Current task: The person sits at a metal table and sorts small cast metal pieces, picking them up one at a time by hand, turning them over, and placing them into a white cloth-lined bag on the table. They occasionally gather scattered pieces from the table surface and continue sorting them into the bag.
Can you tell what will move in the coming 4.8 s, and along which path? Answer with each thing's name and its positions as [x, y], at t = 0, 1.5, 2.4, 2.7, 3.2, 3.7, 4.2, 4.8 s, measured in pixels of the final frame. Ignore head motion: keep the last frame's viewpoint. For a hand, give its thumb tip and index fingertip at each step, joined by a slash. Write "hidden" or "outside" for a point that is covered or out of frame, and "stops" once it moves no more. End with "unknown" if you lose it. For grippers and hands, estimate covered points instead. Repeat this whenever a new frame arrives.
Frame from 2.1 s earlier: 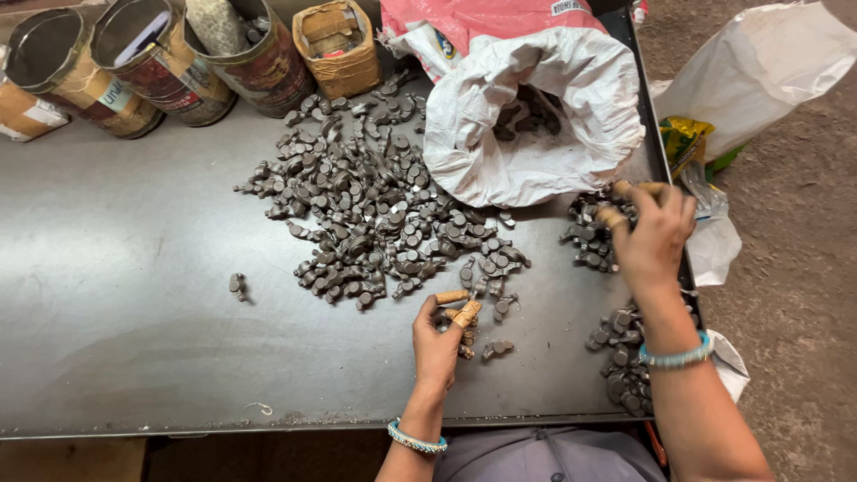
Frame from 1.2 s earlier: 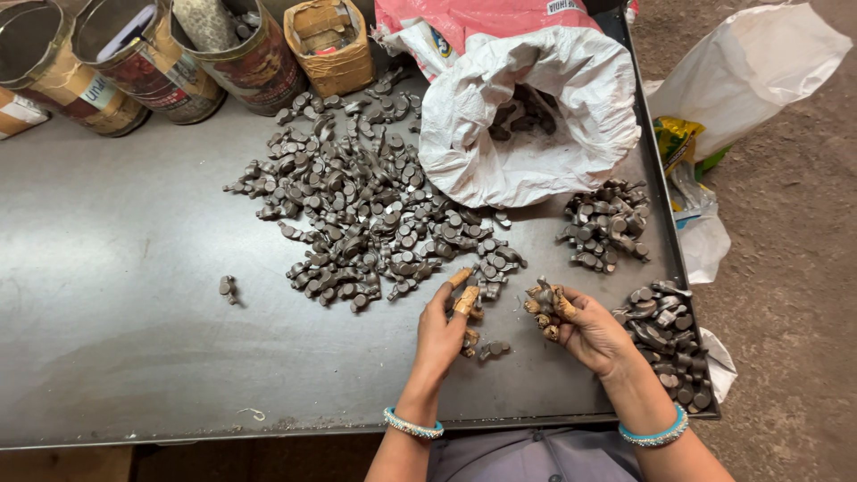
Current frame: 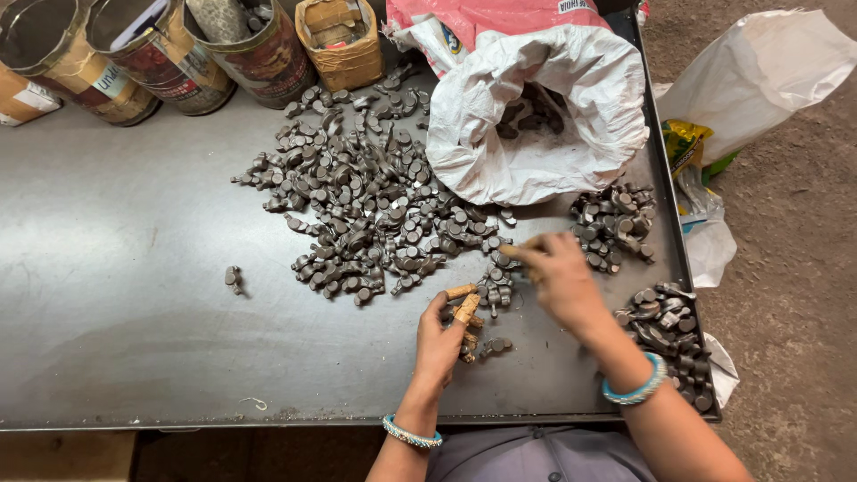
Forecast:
handful of small cast metal pieces: [461, 332] [462, 335] [468, 332] [474, 333] [486, 334] [485, 334] [462, 332] [471, 326]
small cast metal piece: hidden [514, 254] [512, 251] [522, 274] [521, 304] [516, 314] [621, 200] hidden
left hand: [467, 313]/[468, 293] [466, 312]/[467, 298] [475, 311]/[477, 296] [499, 320]/[488, 298] [508, 316]/[496, 308] [497, 314]/[499, 306] [475, 309]/[477, 306] [487, 302]/[480, 276]
right hand: [534, 269]/[506, 249] [580, 296]/[559, 278] [509, 259]/[508, 240] [534, 279]/[535, 256] [538, 304]/[538, 284] [526, 311]/[513, 296] [617, 194]/[617, 184] [525, 288]/[523, 272]

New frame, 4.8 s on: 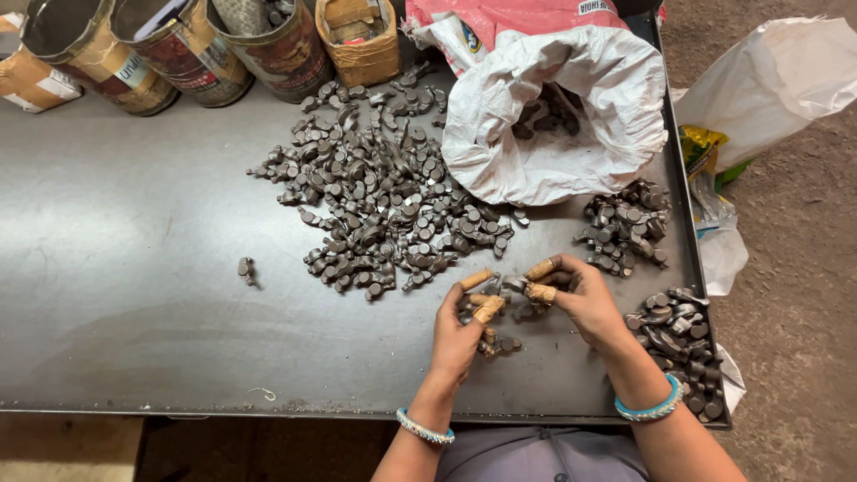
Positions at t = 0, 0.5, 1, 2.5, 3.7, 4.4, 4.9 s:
handful of small cast metal pieces: [478, 325] [497, 328] [452, 328] [459, 342] [451, 334] [496, 346] [509, 315]
small cast metal piece: [516, 284] [521, 306] hidden hidden hidden hidden hidden
small cast metal piece: [528, 312] [522, 312] [516, 311] [516, 297] hidden hidden hidden
small cast metal piece: hidden hidden [490, 289] [490, 289] [505, 293] [527, 307] [580, 267]
left hand: [495, 302]/[489, 276] [506, 304]/[506, 302] [450, 289]/[462, 289] [466, 304]/[472, 294] [457, 307]/[461, 297] [501, 322]/[504, 311] [516, 271]/[523, 272]
right hand: [533, 290]/[532, 273] [546, 292]/[538, 293] [526, 319]/[517, 295] [523, 305]/[524, 280] [504, 300]/[499, 282] [544, 303]/[531, 288] [586, 261]/[586, 255]

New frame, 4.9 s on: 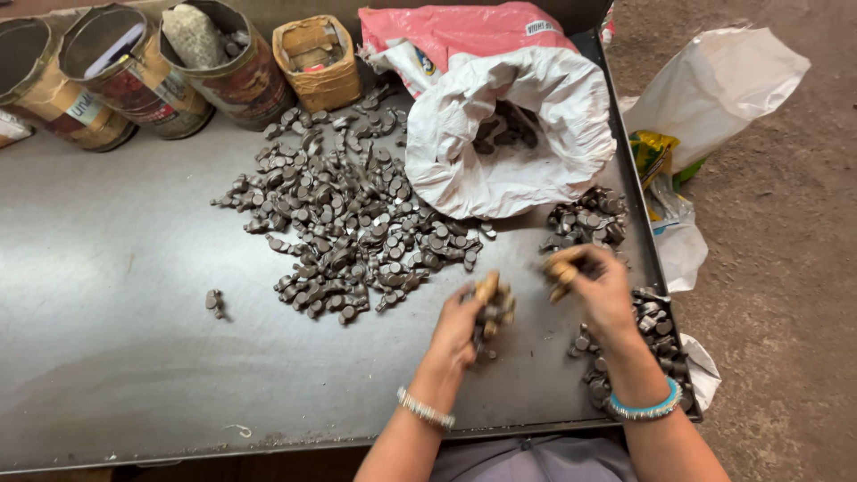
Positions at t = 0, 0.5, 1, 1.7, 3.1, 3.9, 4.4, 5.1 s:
small cast metal piece: [485, 357] [485, 357] [483, 357] [506, 342] hidden hidden hidden hidden
small cast metal piece: [552, 272] [610, 219] hidden hidden hidden hidden hidden hidden
left hand: [491, 280]/[499, 281] [521, 135]/[479, 90] [491, 272]/[489, 253] [488, 329]/[486, 316] [384, 328]/[356, 286] [495, 355]/[485, 313] [493, 348]/[485, 335] [489, 337]/[493, 333]
right hand: [558, 266]/[557, 261] [605, 220]/[605, 200] [496, 361]/[487, 341] [522, 333]/[519, 325] [462, 258]/[441, 239] [535, 338]/[534, 308] [520, 356]/[518, 324] [530, 337]/[522, 329]

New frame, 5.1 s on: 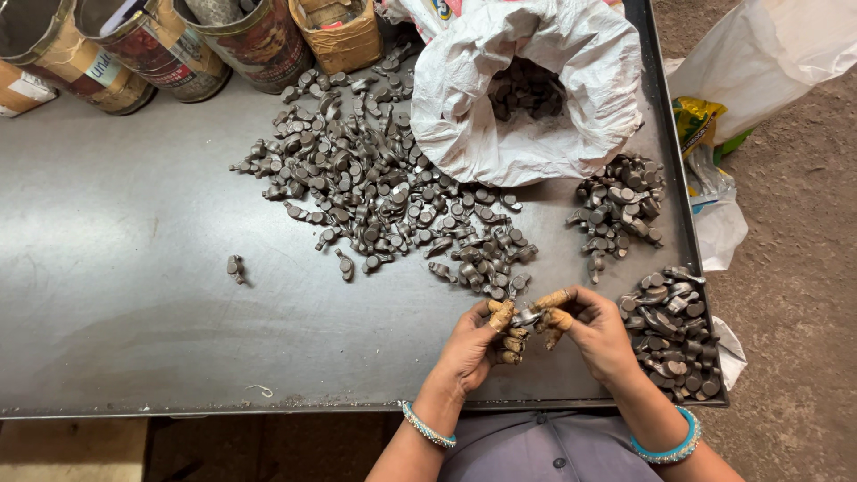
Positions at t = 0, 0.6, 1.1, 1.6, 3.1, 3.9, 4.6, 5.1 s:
handful of small cast metal pieces: [503, 343] [467, 326] [492, 331] [485, 321] [437, 303] [445, 295] [456, 308] [485, 333]
small cast metal piece: hidden [527, 286] [515, 311] hidden hidden hidden hidden hidden
small cast metal piece: hidden hidden hidden [536, 267] [609, 249] hidden hidden hidden
small cast metal piece: hidden hidden hidden hidden hidden hidden [523, 340] [531, 316]
left hand: [506, 312]/[511, 307] [469, 298]/[475, 303] [483, 294]/[501, 306] [471, 286]/[503, 289] [465, 298]/[458, 277] [466, 288]/[451, 268] [485, 303]/[481, 284] [523, 342]/[506, 327]
right hand: [549, 313]/[541, 305] [544, 288]/[537, 266] [536, 304]/[527, 291] [547, 271]/[543, 256] [615, 253]/[619, 236] [519, 285]/[518, 267] [540, 361]/[523, 341] [552, 313]/[549, 293]

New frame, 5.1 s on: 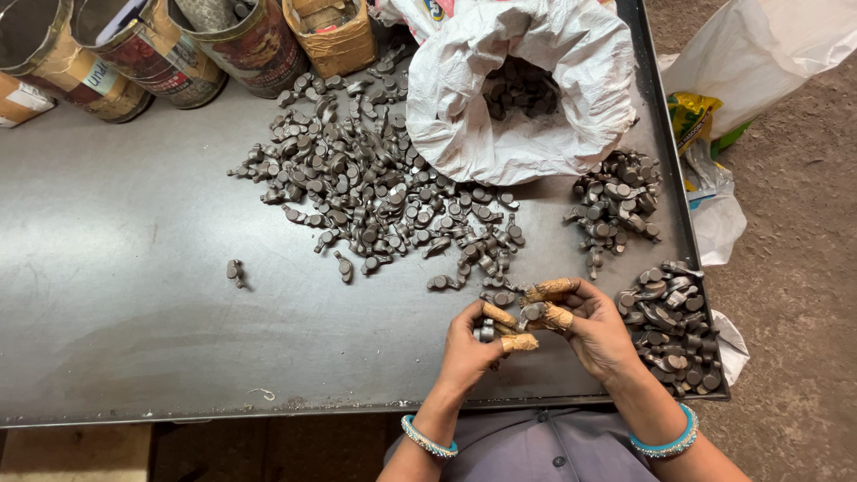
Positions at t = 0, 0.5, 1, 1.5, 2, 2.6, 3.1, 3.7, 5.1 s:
handful of small cast metal pieces: [486, 332] [481, 324] [464, 321] [494, 327] [491, 326] [488, 324] [422, 316] [437, 312] [447, 319]
small cast metal piece: [532, 313] [595, 243] hidden hidden hidden hidden hidden hidden hidden
small cast metal piece: [501, 299] [501, 299] [506, 298] [539, 305] [529, 307] [532, 315] [619, 217] hidden hidden
small cast metal piece: hidden hidden hidden hidden hidden hidden hidden [509, 274] [562, 308]
left hand: [524, 340]/[507, 325] [499, 321]/[495, 313] [482, 317]/[474, 298] [513, 329]/[510, 305] [513, 323]/[503, 303] [508, 321]/[500, 306] [458, 309]/[429, 284] [450, 309]/[446, 281] [467, 316]/[465, 294]
right hand: [553, 310]/[550, 290] [599, 247]/[602, 235] [527, 304]/[523, 279] [561, 304]/[559, 284] [551, 309]/[545, 291] [549, 315]/[552, 301] [631, 217]/[626, 202] [521, 284]/[509, 259] [579, 309]/[563, 287]

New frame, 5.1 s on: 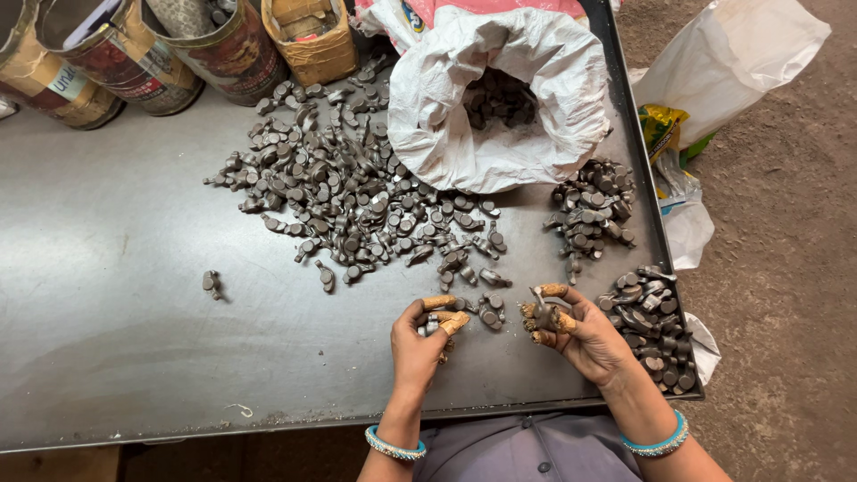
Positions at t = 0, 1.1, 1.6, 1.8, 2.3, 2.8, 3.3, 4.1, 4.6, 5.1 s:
handful of small cast metal pieces: [431, 327] [431, 329] [471, 338] [474, 336] [468, 335] [427, 324] [439, 325] [474, 329] [448, 336] [433, 328]
small cast metal piece: [491, 316] [491, 311] [522, 313] [512, 315] [511, 325] [603, 247] hidden hidden hidden hidden
small cast metal piece: [494, 278] [494, 278] [494, 278] [494, 278] [494, 278] [494, 278] [494, 276] [504, 308] hidden hidden
small cast metal piece: hidden hidden hidden hidden hidden hidden hidden hidden [487, 250] [514, 300]
left hand: [450, 323]/[448, 301] [459, 322]/[453, 310] [504, 339]/[491, 313] [509, 332]/[491, 316] [498, 329]/[492, 319] [449, 318]/[444, 301] [466, 317]/[459, 305] [484, 308]/[485, 305] [455, 309]/[454, 300] [454, 324]/[444, 298]
right hand: [561, 314]/[545, 292] [515, 313]/[492, 289] [539, 309]/[539, 288] [532, 313]/[527, 291] [521, 323]/[512, 307] [607, 249]/[615, 228] [499, 285]/[495, 265] [515, 304]/[505, 290] [494, 259]/[483, 235] [518, 308]/[527, 278]

